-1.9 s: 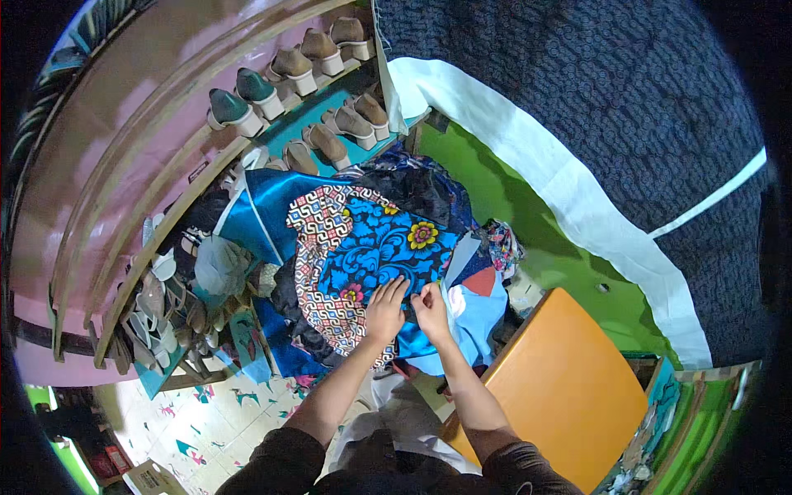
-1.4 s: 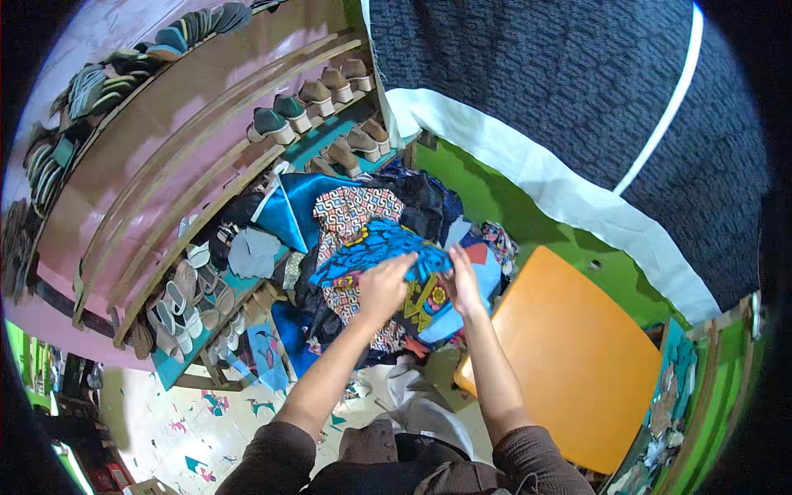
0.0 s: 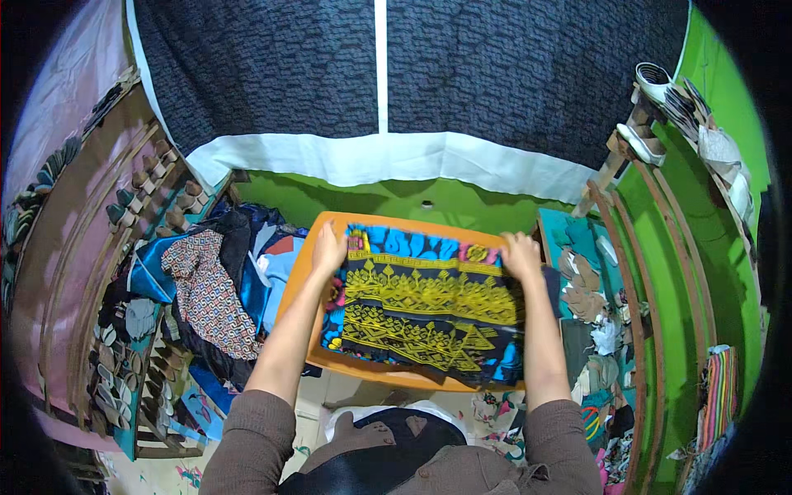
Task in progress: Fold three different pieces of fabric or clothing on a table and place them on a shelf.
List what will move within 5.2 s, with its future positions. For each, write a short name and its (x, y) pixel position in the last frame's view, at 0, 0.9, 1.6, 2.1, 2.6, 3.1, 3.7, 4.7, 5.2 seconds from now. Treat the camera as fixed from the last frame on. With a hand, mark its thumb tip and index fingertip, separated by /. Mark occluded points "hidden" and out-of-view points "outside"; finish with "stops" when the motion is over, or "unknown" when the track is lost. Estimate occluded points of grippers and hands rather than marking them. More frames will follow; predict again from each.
blue floral fabric with yellow border: (423, 303) (435, 323) (435, 316) (436, 318) (434, 314) (426, 311) (432, 318) (431, 316) (432, 327)
left hand: (347, 235)/(333, 221) (354, 310)/(350, 307) (363, 292)/(366, 288) (369, 291)/(375, 284) (367, 294)/(376, 289) (353, 274)/(356, 266) (363, 289)/(367, 285) (388, 332)/(396, 303) (384, 341)/(380, 308)
right hand: (500, 249)/(504, 239) (501, 309)/(504, 294) (369, 335)/(381, 320) (383, 333)/(390, 330) (375, 342)/(388, 331) (364, 340)/(373, 331) (372, 333)/(376, 332) (392, 319)/(400, 305) (503, 322)/(513, 312)

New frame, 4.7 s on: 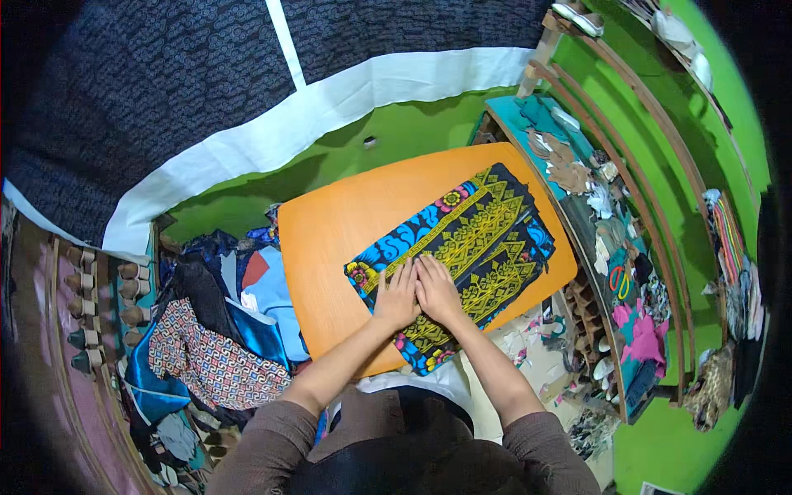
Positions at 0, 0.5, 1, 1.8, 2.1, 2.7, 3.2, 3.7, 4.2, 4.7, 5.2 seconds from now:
blue floral fabric with yellow border: (452, 260) (453, 268) (453, 264) (460, 264) (460, 263) (453, 256) (482, 264) (452, 242) (459, 247) stops
left hand: (417, 298)/(408, 265) (417, 308)/(394, 277) (449, 334)/(437, 309) (468, 351)/(452, 324) (483, 326)/(472, 299) (437, 326)/(431, 303) (427, 320)/(419, 313) (390, 279)/(385, 272) (464, 258)/(451, 242) (444, 288)/(425, 268) (441, 315)/(420, 280)
right hand: (417, 284)/(417, 266) (513, 228)/(515, 214) (498, 293)/(484, 279) (537, 288)/(530, 267) (528, 276)/(513, 271) (520, 257)/(505, 255) (533, 228)/(516, 220) (492, 192)/(484, 186) (488, 200)/(484, 181) (489, 229)/(482, 211) (500, 212)/(495, 196)

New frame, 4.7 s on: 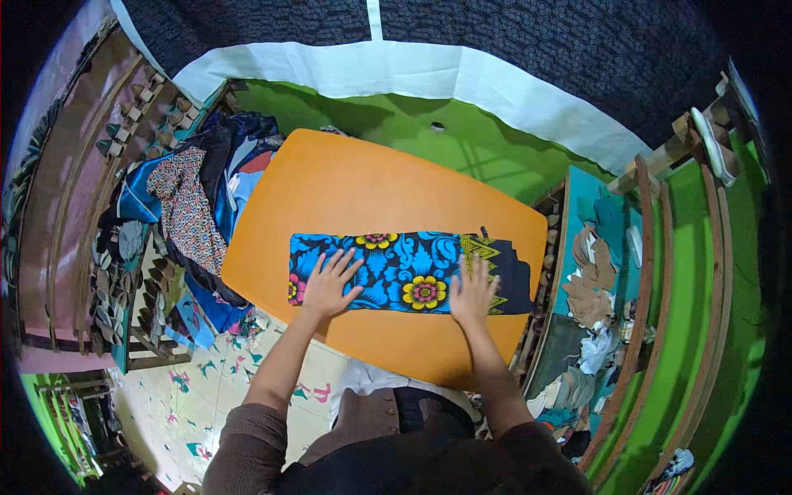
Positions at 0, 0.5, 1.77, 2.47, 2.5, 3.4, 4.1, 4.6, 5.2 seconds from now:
blue floral fabric with yellow border: (406, 272) (406, 269) (378, 261) (386, 255) (385, 253) (410, 237) (406, 236) (408, 234) (380, 256)
left hand: (363, 288)/(362, 259) (342, 307)/(350, 265) (314, 228)/(323, 223) (330, 244)/(340, 219) (327, 241)/(336, 215) (340, 269)/(345, 250) (329, 273)/(368, 267) (337, 272)/(366, 265) (347, 265)/(372, 264)
right hand: (453, 278)/(462, 257) (480, 272)/(491, 255) (500, 280)/(499, 268) (393, 256)/(415, 238) (384, 256)/(407, 238) (386, 296)/(383, 281) (367, 331)/(366, 295) (366, 324)/(364, 301) (347, 337)/(363, 307)

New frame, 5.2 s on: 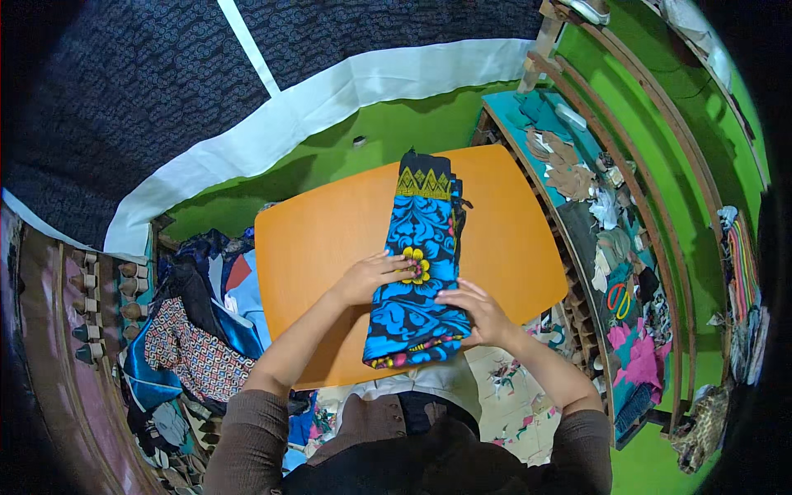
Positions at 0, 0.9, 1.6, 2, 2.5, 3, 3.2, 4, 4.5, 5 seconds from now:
blue floral fabric with yellow border: (421, 260) (421, 273) (428, 240) (431, 245) (431, 250) (435, 238) (435, 238) (465, 257) (527, 261) (745, 224)
left hand: (393, 291)/(414, 273) (386, 293)/(410, 273) (398, 247)/(389, 257) (412, 243)/(401, 217) (422, 251)/(417, 224) (415, 223)/(400, 201) (404, 231)/(382, 219) (444, 251)/(443, 251) (509, 235)/(519, 241) (735, 158)/(739, 195)
right hand: (451, 338)/(445, 306) (452, 288)/(435, 279) (442, 258)/(446, 262) (447, 250)/(466, 230) (433, 246)/(452, 227) (436, 231)/(444, 207) (451, 236)/(461, 212) (488, 265)/(488, 253) (549, 295)/(566, 278) (750, 267)/(756, 243)

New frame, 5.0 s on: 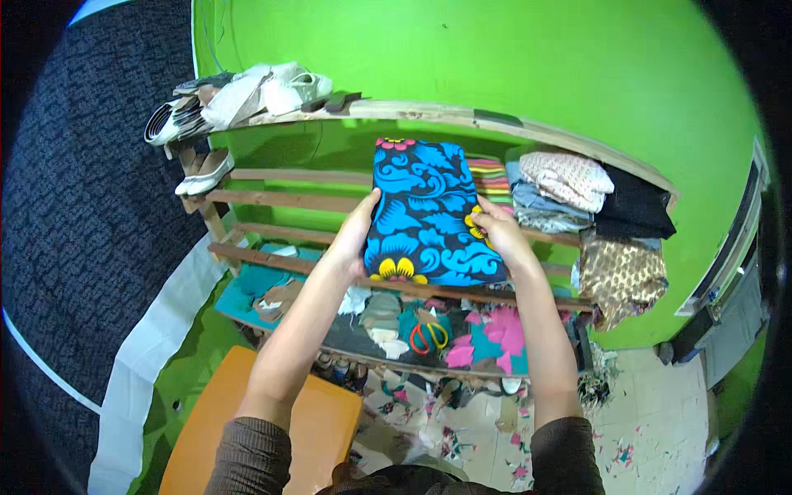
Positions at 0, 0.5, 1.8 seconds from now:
blue floral fabric with yellow border: (428, 214) (474, 174) (474, 163)
left hand: (379, 191)/(409, 202) (440, 151)/(455, 161) (464, 205)/(463, 174)
right hand: (467, 217)/(459, 195) (510, 171)/(516, 162) (470, 218)/(485, 180)

